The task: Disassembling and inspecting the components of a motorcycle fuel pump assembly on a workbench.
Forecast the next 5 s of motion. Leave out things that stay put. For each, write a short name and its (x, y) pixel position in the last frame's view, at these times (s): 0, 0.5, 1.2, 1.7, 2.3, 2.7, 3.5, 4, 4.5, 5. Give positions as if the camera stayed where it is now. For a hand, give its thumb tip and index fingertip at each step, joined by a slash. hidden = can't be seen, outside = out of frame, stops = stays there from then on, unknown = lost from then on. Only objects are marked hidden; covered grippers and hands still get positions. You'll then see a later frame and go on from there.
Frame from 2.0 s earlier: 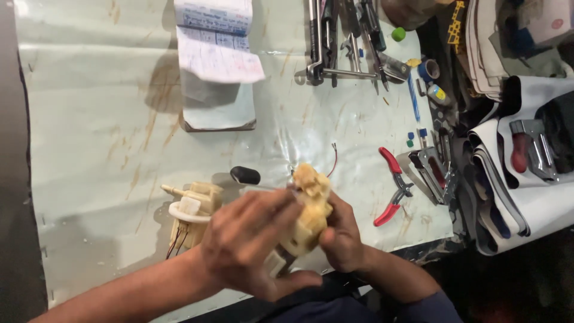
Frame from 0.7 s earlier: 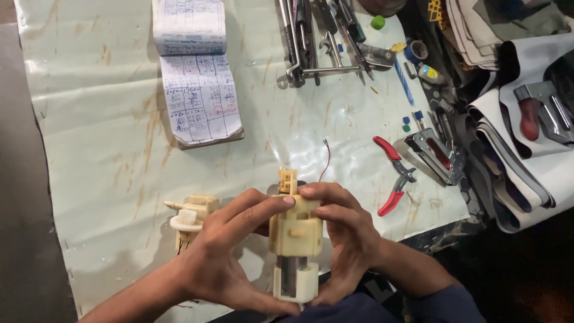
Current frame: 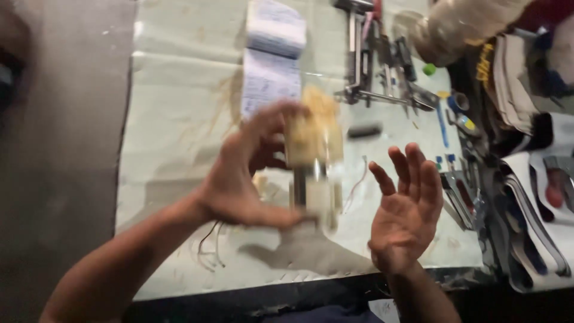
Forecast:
cream fuel pump body with motor and float arm: (314, 153) (250, 88) (240, 90) (267, 123) (269, 130) (262, 129) (271, 150) (277, 163) (288, 166) (304, 176)
cream pump housing with white flange and wires: (260, 188) (228, 205) (321, 193) (363, 167) (336, 160) (331, 165) (349, 176) (351, 183) stops
left hand: (305, 222)/(310, 118) (279, 145)/(225, 63) (264, 130)/(214, 71) (287, 178)/(244, 99) (281, 182)/(242, 105) (282, 182)/(237, 110) (296, 201)/(245, 133) (306, 216)/(248, 147) (304, 211)/(262, 157) (304, 208)/(279, 163)
right hand: (361, 254)/(417, 169) (250, 200)/(264, 160) (321, 228)/(304, 187) (384, 202)/(355, 157) (353, 203)/(324, 159) (326, 224)/(338, 163) (306, 221)/(354, 206) (316, 219)/(342, 219) stops

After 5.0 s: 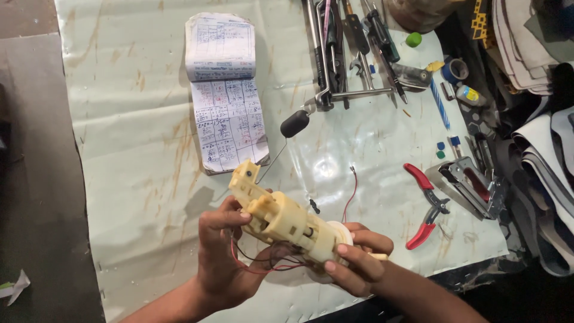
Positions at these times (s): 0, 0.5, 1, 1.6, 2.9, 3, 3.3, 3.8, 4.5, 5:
cream fuel pump body with motor and float arm: (283, 222) (272, 224) (269, 226) (267, 247) (293, 263) (292, 264) (289, 258) (290, 263) (314, 307) (289, 238)
cream pump housing with white flange and wires: (326, 244) (317, 244) (313, 240) (307, 271) (335, 252) (332, 252) (331, 250) (325, 246) (312, 262) (309, 280)
left hand: (289, 253)/(248, 219) (256, 256)/(233, 218) (270, 248)/(256, 210) (280, 264)/(275, 219) (312, 294)/(300, 257) (310, 294)/(300, 258) (309, 294)/(297, 252) (308, 277)/(300, 250) (298, 316)/(313, 322) (287, 268)/(286, 222)
right hand: (311, 252)/(334, 265) (302, 257)/(306, 268) (300, 251)/(300, 264) (297, 284)/(307, 298) (375, 263)/(348, 236) (369, 267)/(347, 237) (368, 258)/(347, 230) (336, 242)/(321, 214) (334, 269)/(313, 239) (327, 251)/(275, 247)

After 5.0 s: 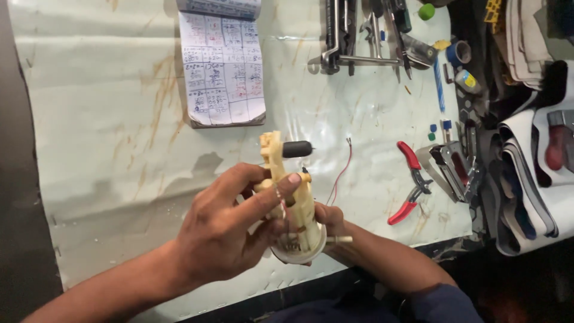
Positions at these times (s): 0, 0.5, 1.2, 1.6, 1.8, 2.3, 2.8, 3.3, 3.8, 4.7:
cream fuel pump body with motor and float arm: (287, 197) (304, 199) (294, 203) (300, 198) (310, 211) (302, 216) (298, 204) (274, 188) (270, 203) (263, 192)
cream pump housing with white flange and wires: (300, 240) (312, 242) (300, 249) (302, 248) (305, 262) (299, 269) (296, 256) (310, 219) (307, 222) (307, 216)
left hand: (288, 230)/(296, 181) (295, 276)/(303, 194) (292, 259)/(284, 206) (290, 266)/(271, 170) (287, 277)/(282, 162) (281, 291)/(288, 176) (282, 277)/(276, 170) (256, 220)/(236, 159) (248, 257)/(238, 190) (254, 228)/(210, 185)
right hand: (322, 214)/(265, 205) (338, 209)/(278, 220) (365, 200)/(329, 154) (311, 282)/(306, 168) (315, 302)/(353, 192) (301, 307)/(325, 199) (299, 302)/(348, 205) (322, 248)/(305, 177) (320, 259)/(300, 200) (314, 246)/(296, 185)

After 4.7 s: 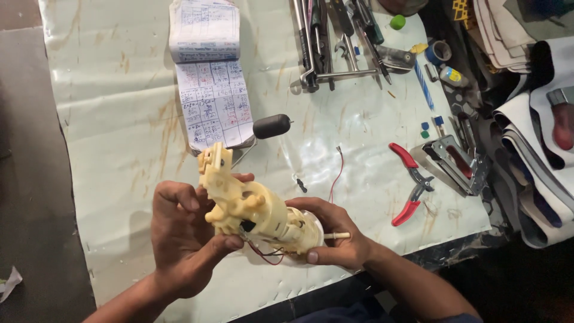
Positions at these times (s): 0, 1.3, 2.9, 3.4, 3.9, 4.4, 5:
cream fuel pump body with motor and float arm: (251, 211) (194, 164) (243, 212) (229, 217) (190, 196) (198, 178) (177, 163)
cream pump housing with white flange and wires: (300, 233) (304, 228) hidden (288, 236) stops
grey mesh fuel strainer: (396, 58) (396, 58) (396, 58) (396, 58) (399, 52) (448, 46) (355, 208)
left hand: (240, 238)/(199, 204) (153, 162)/(172, 133) (207, 230)/(216, 215) (225, 207)/(227, 174) (132, 232)/(230, 152) (176, 222)/(218, 137) (218, 222)/(170, 130)
right hand: (308, 260)/(286, 205) (317, 261)/(297, 200) (280, 246)/(258, 226) (327, 251)/(323, 187) (412, 55)/(409, 35) (449, 64)/(464, 43) (364, 171)/(355, 156)

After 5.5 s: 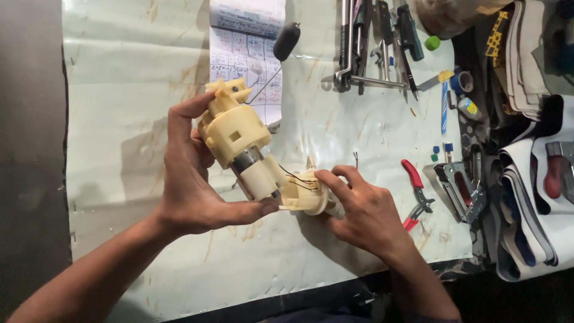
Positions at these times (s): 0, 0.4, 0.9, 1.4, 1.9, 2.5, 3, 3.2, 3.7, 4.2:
cream fuel pump body with motor and float arm: (239, 139) (241, 138) (268, 179) (213, 229) (205, 230) (205, 227) (205, 227) (205, 227) (205, 227) (209, 227)
cream pump housing with white flange and wires: (307, 192) (318, 193) (323, 172) stops
grey mesh fuel strainer: (339, 206) (357, 211) (382, 218) (336, 218) (292, 218) (314, 226) (316, 252) (317, 263) (320, 292) (312, 276)
small cream plastic elbow connector: hidden hidden hidden (271, 189) (264, 212) (282, 223) (285, 274) (283, 274) (277, 280) (267, 241)
left hand: (271, 206)/(217, 95) (265, 199)/(213, 101) (259, 194)/(261, 183) (229, 272)/(165, 203) (232, 252)/(171, 214) (237, 260)/(159, 211) (266, 273)/(266, 262) (275, 284)/(273, 271) (267, 298)/(272, 288) (226, 247)/(211, 202)
right hand: (314, 218)/(318, 174) (332, 209)/(332, 180) (356, 221)/(355, 183) (275, 220)/(277, 187) (280, 218)/(280, 211) (293, 227)/(294, 218) (296, 272)/(294, 260) (292, 278)/(289, 265) (282, 288)/(272, 276) (280, 243)/(270, 240)

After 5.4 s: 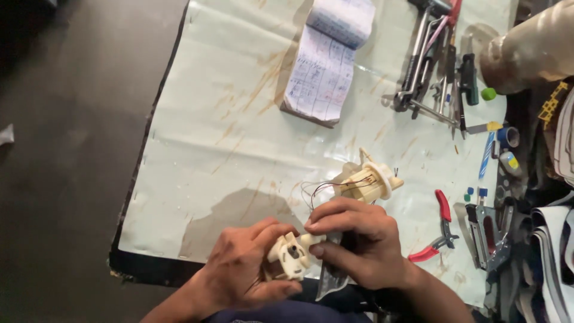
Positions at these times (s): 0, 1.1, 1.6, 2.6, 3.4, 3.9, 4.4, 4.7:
cream fuel pump body with motor and float arm: (287, 257) (275, 291) (274, 283) (266, 292) (276, 288) (274, 280) (313, 257) (303, 254)
grey mesh fuel strainer: (332, 274) (325, 280) hidden hidden (336, 251) (324, 245) (312, 232) (310, 241)
small cream plastic elbow connector: (311, 240) (307, 256) (298, 273) (290, 287) (305, 284) (287, 280) (333, 256) (334, 263)
left hand: (298, 285)/(288, 234) (275, 301)/(284, 282) (271, 304)/(297, 296) outside/(301, 300) (274, 303)/(300, 279) (247, 288)/(277, 269) (312, 285)/(310, 252) (304, 276)/(313, 260)
right hand: (314, 251)/(311, 231) (314, 261)/(318, 245) (310, 285)/(306, 273) (326, 300)/(300, 286) (324, 271)/(304, 231) (331, 237)/(332, 195) (338, 240)/(348, 222) (339, 250)/(343, 235)

